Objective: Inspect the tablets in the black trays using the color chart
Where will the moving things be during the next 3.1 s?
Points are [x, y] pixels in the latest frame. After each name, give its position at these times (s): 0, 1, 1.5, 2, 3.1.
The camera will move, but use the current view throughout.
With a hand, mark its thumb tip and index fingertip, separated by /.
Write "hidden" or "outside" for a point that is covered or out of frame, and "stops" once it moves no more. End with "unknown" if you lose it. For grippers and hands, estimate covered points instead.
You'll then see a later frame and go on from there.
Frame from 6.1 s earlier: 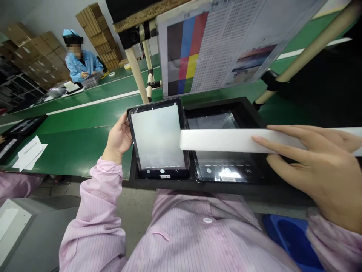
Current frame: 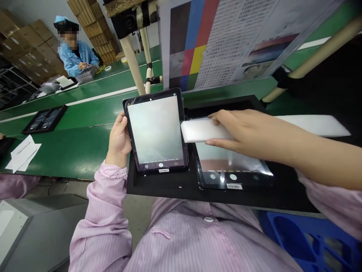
long white foam strip: [266, 128] [270, 127] [267, 124] [264, 119] [256, 124]
left hand: [128, 115]/[127, 112] [131, 117]/[131, 112] [130, 117]/[130, 113] [130, 117]/[131, 112] [162, 169]/[131, 123]
right hand: [210, 140]/[214, 123] [182, 134]/[180, 115] unknown

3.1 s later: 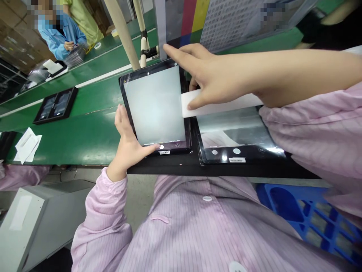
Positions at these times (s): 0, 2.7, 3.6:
black tablet with white label: [156, 109] [158, 88] [159, 90]
long white foam strip: [274, 85] [321, 113] hidden
left hand: [161, 150]/[122, 102] [126, 90]/[125, 83] [128, 93]/[128, 86]
right hand: [185, 107]/[165, 44] [292, 82]/[292, 72] [282, 87]/[275, 89]

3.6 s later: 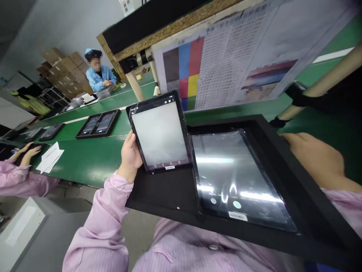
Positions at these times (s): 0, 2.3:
left hand: [136, 133]/[137, 128] [139, 182]/[140, 164]
right hand: [279, 142]/[275, 140] [307, 143]/[298, 131]

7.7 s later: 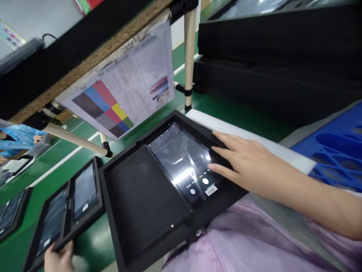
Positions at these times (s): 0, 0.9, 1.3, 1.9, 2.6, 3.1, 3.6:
black tablet with white label: [184, 162] [184, 162] [188, 162] [159, 164] [155, 152] [156, 158] [174, 187]
black tray holding two tablets: [68, 210] [61, 246] stops
left hand: [67, 236]/[69, 245] [180, 184]/[166, 175] [202, 175]/[186, 158] [142, 245]/[115, 207] [181, 206]/[115, 212] [146, 240]/[119, 206] [134, 231]/[125, 206]
right hand: [207, 162]/[210, 148] [207, 161]/[209, 151] [208, 155]/[209, 151] [213, 150]/[173, 149] [201, 154]/[173, 145] [207, 155]/[174, 142] unknown

